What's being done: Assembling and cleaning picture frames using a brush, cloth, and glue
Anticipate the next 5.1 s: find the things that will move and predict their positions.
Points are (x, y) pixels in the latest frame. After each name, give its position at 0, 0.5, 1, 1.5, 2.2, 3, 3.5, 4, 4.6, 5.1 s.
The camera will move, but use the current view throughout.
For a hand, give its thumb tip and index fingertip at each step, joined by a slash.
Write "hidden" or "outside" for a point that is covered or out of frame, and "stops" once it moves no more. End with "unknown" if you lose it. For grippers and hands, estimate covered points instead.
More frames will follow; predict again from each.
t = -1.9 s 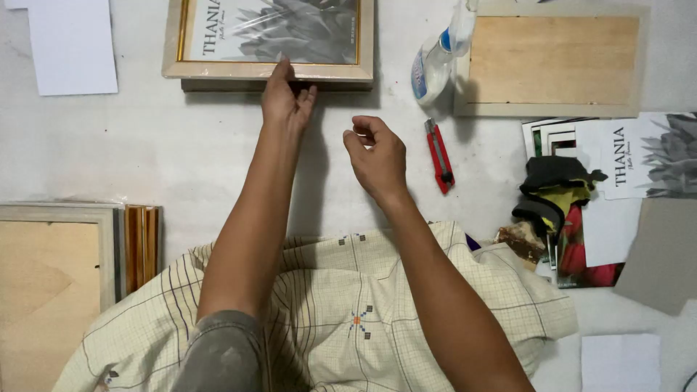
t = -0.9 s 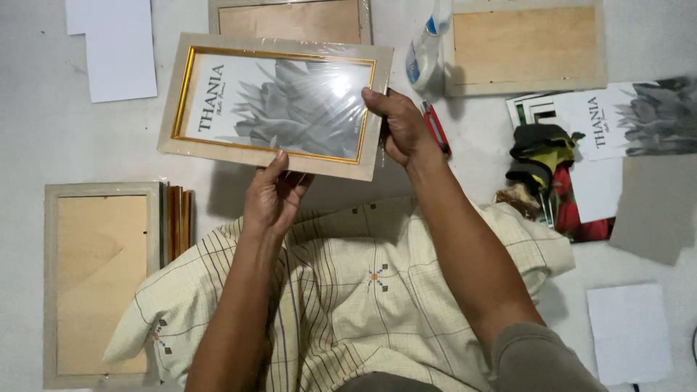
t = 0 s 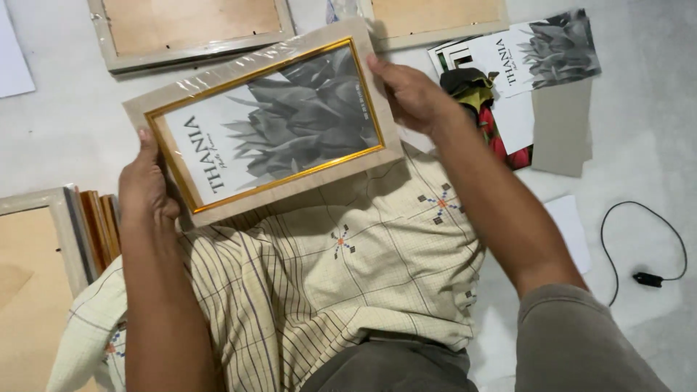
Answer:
cream picture frame with gold trim: (267, 124) (241, 134) (240, 140) (244, 135) (243, 124) stops
wide paintbrush with green-tipped handle: (446, 148) (453, 146) (446, 144) (503, 142) (463, 93) (350, 137) (353, 136) (336, 136) (183, 171) (229, 146)
THANIA printed paper insert with white back: (267, 124) (241, 134) (241, 138) (243, 135) (242, 125) stops
left hand: (139, 128)/(164, 146) (129, 140)/(160, 154) (136, 134)/(160, 152) (148, 136)/(170, 150) (144, 131)/(121, 143) (35, 305)/(43, 353) outside outside (187, 155)/(132, 107) (196, 154)/(127, 112)
right hand: (375, 59)/(355, 79) (450, 160)/(471, 145) (439, 152)/(461, 147) (499, 148)/(513, 136) (482, 73)/(483, 51) (369, 118)/(365, 100) (369, 118)/(366, 100) (357, 114)/(353, 99) (203, 160)/(207, 153) (243, 139)/(260, 147)

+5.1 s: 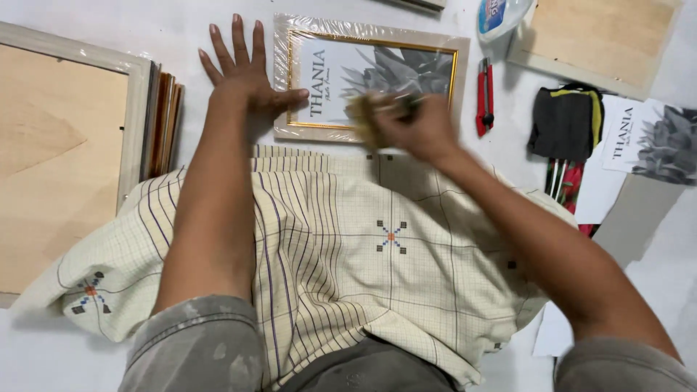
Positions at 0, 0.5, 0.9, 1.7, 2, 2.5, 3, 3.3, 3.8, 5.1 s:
wide paintbrush with green-tipped handle: (379, 114) (468, 116) (344, 135) (521, 71) (502, 81) (503, 70) (356, 93) (327, 118) (449, 98) (493, 98)
left hand: (307, 99)/(258, 24) (308, 106)/(261, 29) (298, 76)/(258, 39) (313, 96)/(262, 39) (311, 102)/(261, 42) (314, 81)/(269, 41) (299, 63)/(266, 36) (299, 61)/(266, 34) (302, 64)/(268, 34) (307, 70)/(268, 37)
right hand: (378, 110)/(389, 125) (475, 111)/(475, 109) (350, 136)/(346, 122) (522, 74)/(528, 67) (505, 76)/(514, 73) (505, 67)/(513, 58) (356, 86)/(363, 85) (331, 122)/(331, 107) (456, 97)/(458, 87) (496, 98)/(500, 89)

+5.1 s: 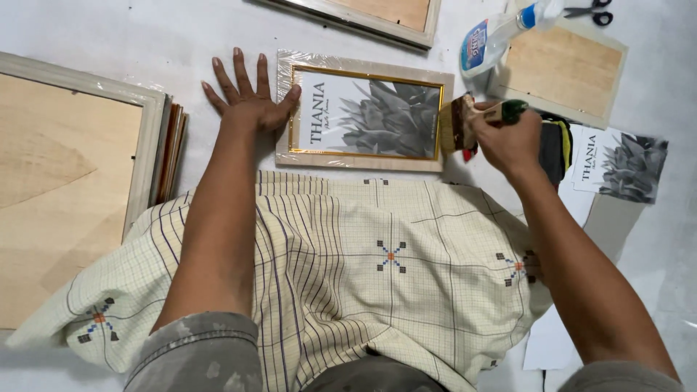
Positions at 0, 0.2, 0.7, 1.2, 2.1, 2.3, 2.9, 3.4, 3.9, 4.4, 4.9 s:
cream picture frame with gold trim: (365, 112) (365, 112) (365, 112) (365, 112) (365, 112) (365, 112) (355, 109) (363, 105) (395, 47) (373, 94) (360, 94)
wide paintbrush with green-tipped handle: (473, 119) (441, 139) (327, 114) (497, 112) (492, 156) stops
THANIA printed paper insert with white back: (368, 113) (368, 113) (368, 113) (368, 113) (368, 113) (368, 113) (357, 109) (365, 105) (398, 50) hidden hidden
left hand: (297, 90)/(259, 58) (299, 88)/(263, 57) (295, 86)/(261, 59) (293, 86)/(258, 56) (292, 62)/(245, 45) (297, 71)/(266, 55) (279, 87)/(256, 95) (282, 73)/(269, 99) outside/(263, 24) (261, 85)/(233, 59) (274, 97)/(261, 94)
right hand: (475, 118)/(478, 110) (442, 141)/(443, 134) (328, 112)/(328, 106) (503, 104)/(508, 107) (487, 118)/(503, 109) (479, 99)/(481, 89) (436, 114)/(447, 108) (448, 107)/(442, 109) (503, 69)/(496, 71) (471, 113)/(467, 100) (440, 115)/(440, 103)

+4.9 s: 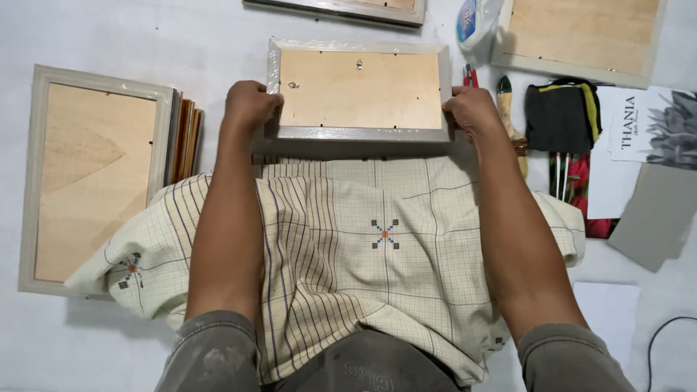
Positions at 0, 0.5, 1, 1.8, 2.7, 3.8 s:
plywood backing board: (359, 89) (352, 100) (352, 100) (352, 102) (352, 99) (353, 94)
left hand: (280, 105)/(270, 103) (275, 95)/(265, 108) (274, 97)/(266, 109) (276, 98)/(263, 110) (271, 97)/(266, 109) (315, 130)/(315, 123)
right hand: (444, 102)/(447, 90) (431, 104)/(442, 111) (429, 105)/(445, 112) (431, 105)/(442, 113) (431, 104)/(442, 114) (387, 150)/(389, 135)

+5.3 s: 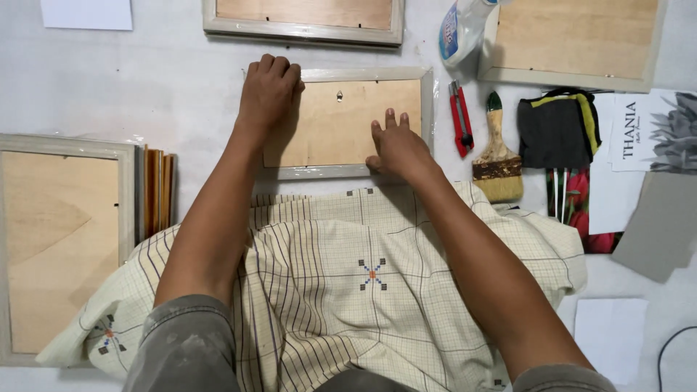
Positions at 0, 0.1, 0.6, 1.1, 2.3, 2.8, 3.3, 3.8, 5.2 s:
plywood backing board: (341, 123) (341, 124) (339, 125) (339, 123) (344, 124) (345, 121) (346, 122) (349, 122) outside
left hand: (297, 81)/(297, 73) (297, 82)/(297, 73) (296, 81)/(295, 76) (370, 89)/(368, 55) (247, 107)/(247, 119) (251, 81)/(263, 122) (257, 95)/(258, 110) (260, 105)/(261, 115) (215, 30)/(220, 30)
right hand: (372, 162)/(375, 123) (371, 163)/(375, 124) (373, 162)/(373, 126) (370, 163)/(373, 124) (419, 108)/(418, 99) (430, 105)/(423, 99) (427, 106)/(427, 94) (421, 94)/(427, 87) (447, 48)/(441, 48)

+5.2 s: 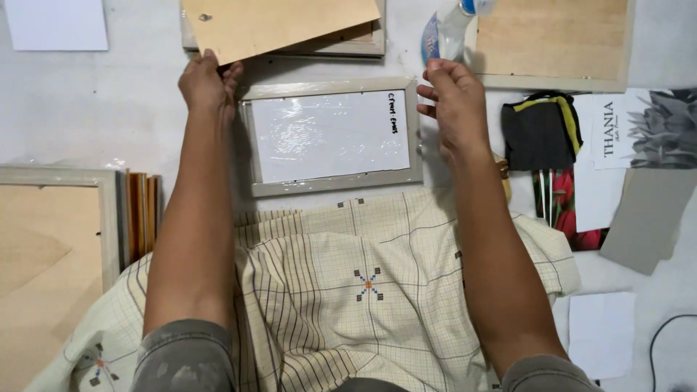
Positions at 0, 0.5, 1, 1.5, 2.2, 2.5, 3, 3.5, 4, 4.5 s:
clear plastic film with black writing: (330, 135) (330, 135) (329, 134) (240, 137) (155, 79) stops
THANIA printed paper insert with white back: (331, 136) (331, 136) (331, 136) (331, 136) (331, 136) (331, 136) (331, 136) (325, 134) (321, 129) (321, 117)
left hand: (206, 52)/(211, 51) (336, 111)/(301, 87) (390, 150)/(385, 150) (223, 121)/(220, 121) (318, 158)/(272, 128) (321, 163)/(266, 131) (315, 163)/(273, 126) (303, 155)/(252, 137) (291, 140)/(287, 138) (271, 135)/(280, 115)
right hand: (433, 66)/(427, 65) (438, 67)/(429, 64) (446, 66)/(437, 60) (415, 82)/(409, 80) (365, 141)/(400, 117) (364, 145)/(402, 117) (346, 147)/(382, 117) (370, 140)/(407, 113) (364, 141)/(396, 124) (386, 117)/(384, 103)

